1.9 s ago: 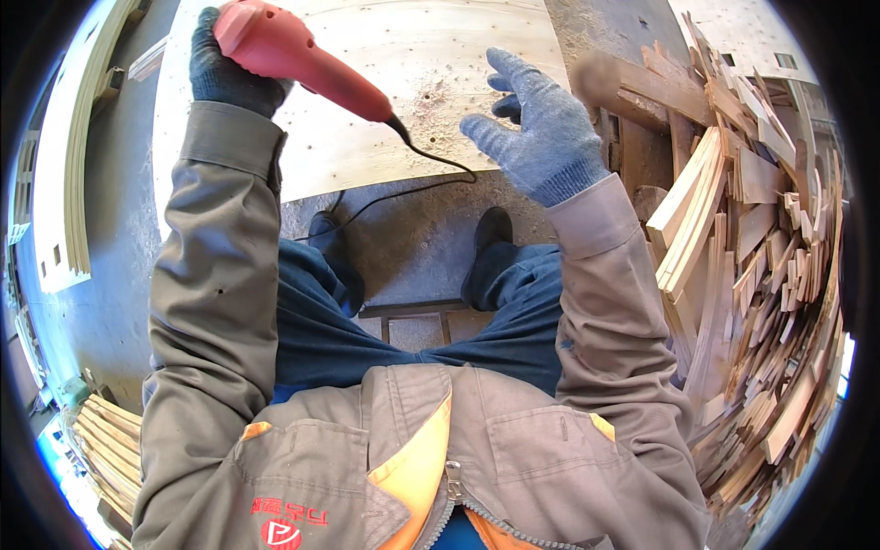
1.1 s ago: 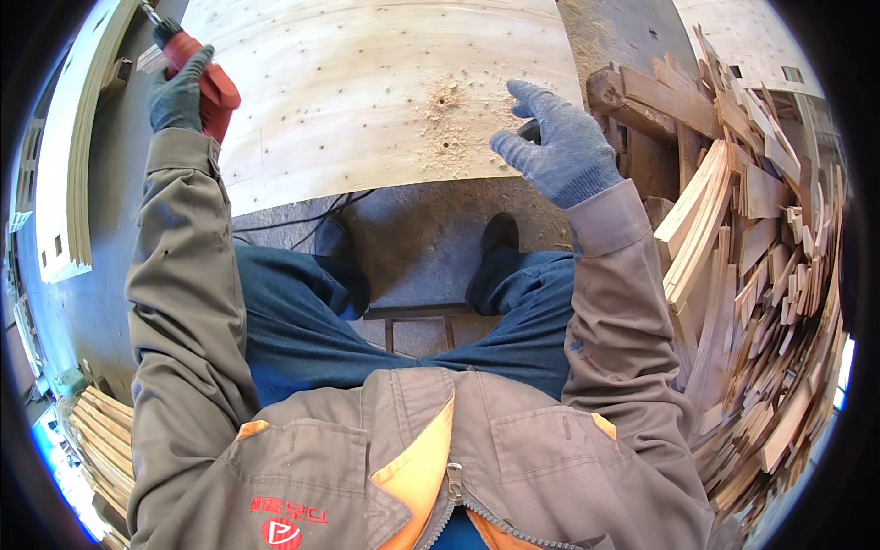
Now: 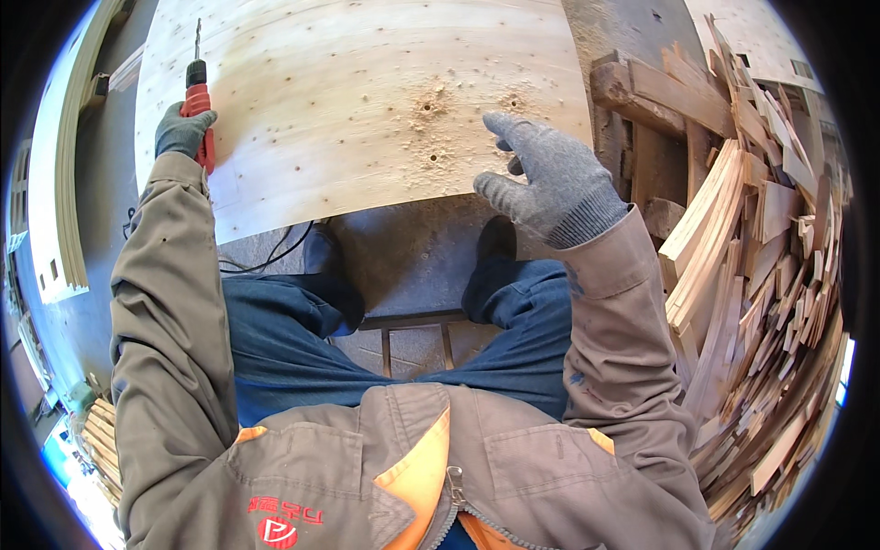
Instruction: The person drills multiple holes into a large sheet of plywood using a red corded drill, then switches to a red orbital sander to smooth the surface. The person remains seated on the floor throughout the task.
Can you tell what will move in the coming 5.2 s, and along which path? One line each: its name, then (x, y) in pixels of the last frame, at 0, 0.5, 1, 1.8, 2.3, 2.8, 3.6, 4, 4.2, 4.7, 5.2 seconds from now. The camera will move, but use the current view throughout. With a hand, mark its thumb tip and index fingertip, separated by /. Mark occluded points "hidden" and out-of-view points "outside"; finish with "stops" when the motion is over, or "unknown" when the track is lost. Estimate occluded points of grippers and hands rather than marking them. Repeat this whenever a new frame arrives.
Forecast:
red corded drill: (201, 121) (195, 130) (189, 140) stops
left hand: (212, 114)/(192, 105) (238, 72)/(213, 54) (367, 169)/(365, 150) (431, 295)/(440, 284) (446, 192)/(462, 165) (320, 5)/outside (347, 2)/outside (391, 21)/outside (390, 23)/(384, 2) (383, 23)/outside (372, 35)/(361, 9)
right hand: (480, 182)/(492, 114) (482, 179)/(496, 116) (517, 152)/(542, 104) (594, 147)/(613, 122) (598, 117)/(586, 90) (528, 102)/(514, 96) (613, 113)/(625, 124) (366, 97)/(389, 91) (352, 101)/(361, 91) (628, 102)/(637, 118) (332, 139)/(351, 128)

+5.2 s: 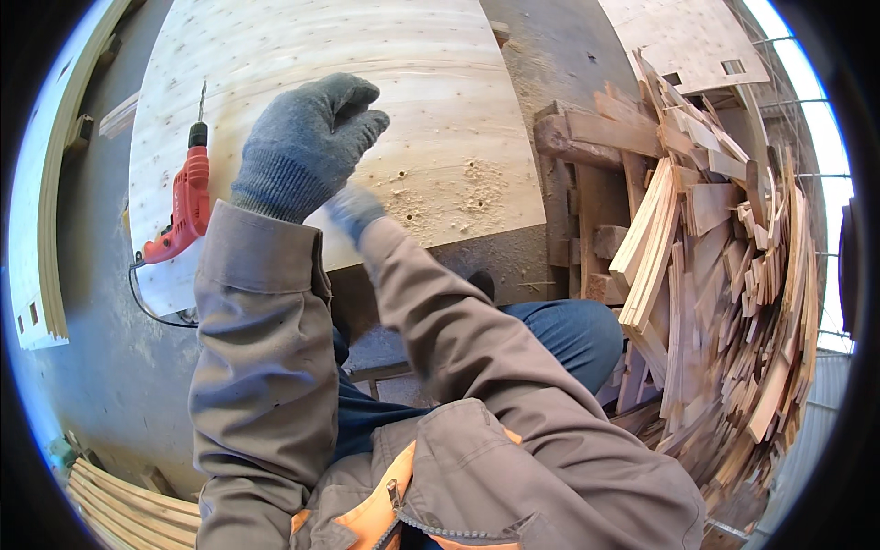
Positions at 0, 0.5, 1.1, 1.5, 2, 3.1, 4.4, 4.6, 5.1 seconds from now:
left hand: (379, 120)/(366, 97) (368, 119)/(352, 94) (389, 123)/(370, 97) (403, 131)/(384, 101) (405, 128)/(386, 98) (395, 138)/(379, 109) (404, 145)/(391, 111) (419, 148)/(407, 114) (410, 146)/(395, 113)
right hand: (317, 205)/(331, 195) (514, 163)/(509, 171) (477, 199)/(488, 203) (438, 198)/(437, 191) (427, 206)/(423, 205) (551, 169)/(550, 185) (519, 148)/(537, 152) (492, 149)/(501, 145) (548, 161)/(553, 159)

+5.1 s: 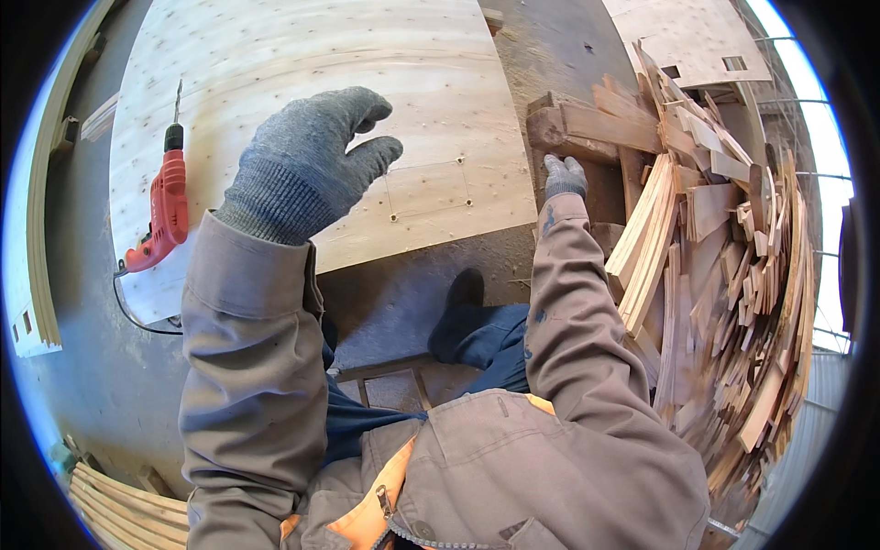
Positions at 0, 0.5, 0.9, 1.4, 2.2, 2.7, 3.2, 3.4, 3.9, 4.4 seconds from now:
left hand: (393, 148)/(379, 111) (410, 154)/(394, 115) (399, 156)/(383, 118) (401, 150)/(385, 119) (423, 152)/(414, 133) (391, 125)/(390, 91) (181, 345)/(174, 332) (244, 383)/(240, 377) (258, 374)/(233, 373) (250, 363)/(232, 367)
right hand: (549, 157)/(554, 155) (531, 168)/(539, 167) (520, 153)/(520, 153) (516, 145)/(537, 136) (588, 202)/(598, 173) (607, 226)/(621, 207) (592, 224)/(594, 212) (597, 227)/(599, 218) stops

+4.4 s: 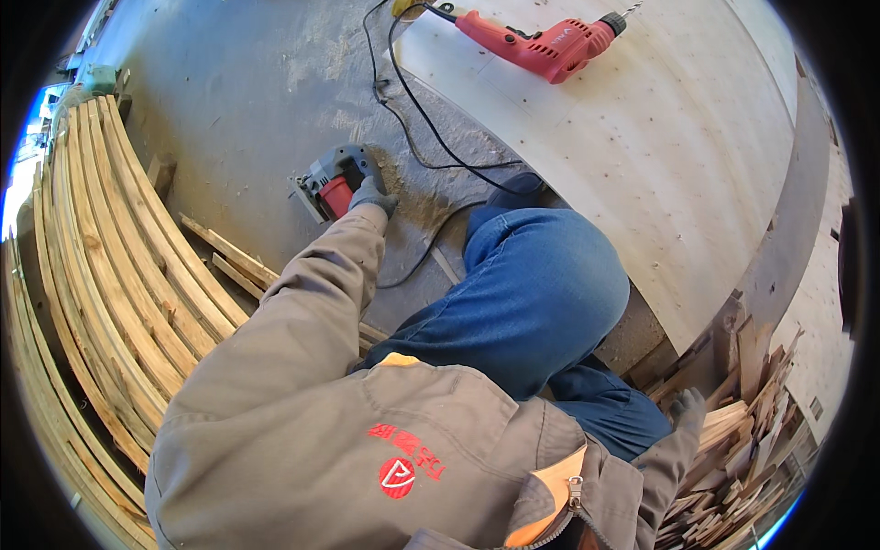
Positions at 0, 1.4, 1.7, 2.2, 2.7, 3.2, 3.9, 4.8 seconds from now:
red and grey jigsaw: (338, 186) (326, 202) (308, 191) (287, 180) outside (791, 218) (739, 378) (713, 376)
left hand: (394, 197)/(370, 181) (368, 226)/(347, 216) (335, 206)/(316, 191) (279, 182)/(270, 167) (426, 5)/outside (755, 202)/(766, 170) (687, 383)/(696, 354) (670, 405)/(672, 390)
right hand: (688, 391)/(689, 386) (684, 384)/(689, 377) (683, 383)/(687, 376) (683, 375)/(686, 371) (685, 383)/(689, 377) (686, 387)/(696, 383) (691, 385)/(696, 365) (690, 385)/(690, 360)

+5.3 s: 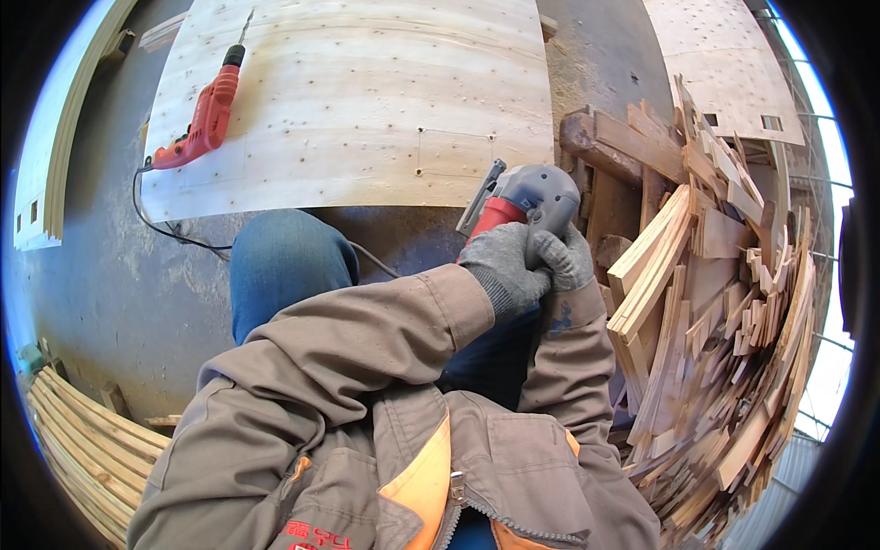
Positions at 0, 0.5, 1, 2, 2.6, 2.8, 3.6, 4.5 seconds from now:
left hand: (544, 273)/(540, 260) (552, 293)/(539, 269) (552, 297)/(545, 272) (552, 290)/(546, 262) (542, 261)/(542, 245) (538, 258)/(540, 240) (503, 263)/(491, 247) (470, 221)/(463, 192)
right hand: (539, 237)/(534, 213) (568, 245)/(557, 231) (559, 242)/(559, 229) (559, 234)/(558, 223) (537, 222)/(543, 209) (531, 216)/(543, 207) (515, 207)/(527, 201) (529, 215)/(538, 211)

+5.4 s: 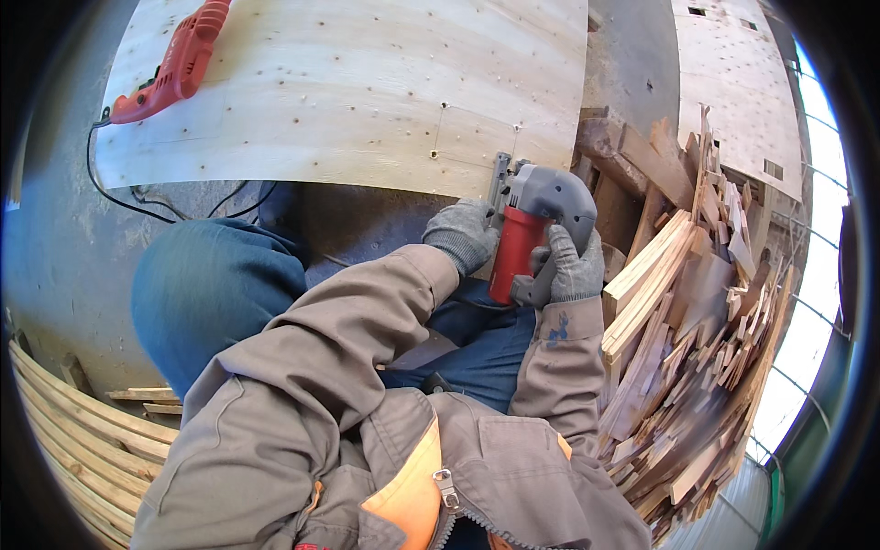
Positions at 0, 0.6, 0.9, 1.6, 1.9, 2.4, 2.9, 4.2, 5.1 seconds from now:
red and grey jigsaw: (533, 220) (535, 216) (534, 212) (535, 212) (534, 210) (534, 209) (536, 208) (540, 203) (539, 198)
left hand: (491, 226)/(486, 211) (542, 314)/(531, 270) (552, 307)/(538, 270) (554, 305)/(544, 267) (554, 303)/(547, 260) (555, 302)/(548, 253) (556, 304)/(548, 257) (559, 300)/(550, 253) (562, 294)/(552, 244)
right hand: (554, 226)/(565, 220) (562, 212)/(561, 210) stops

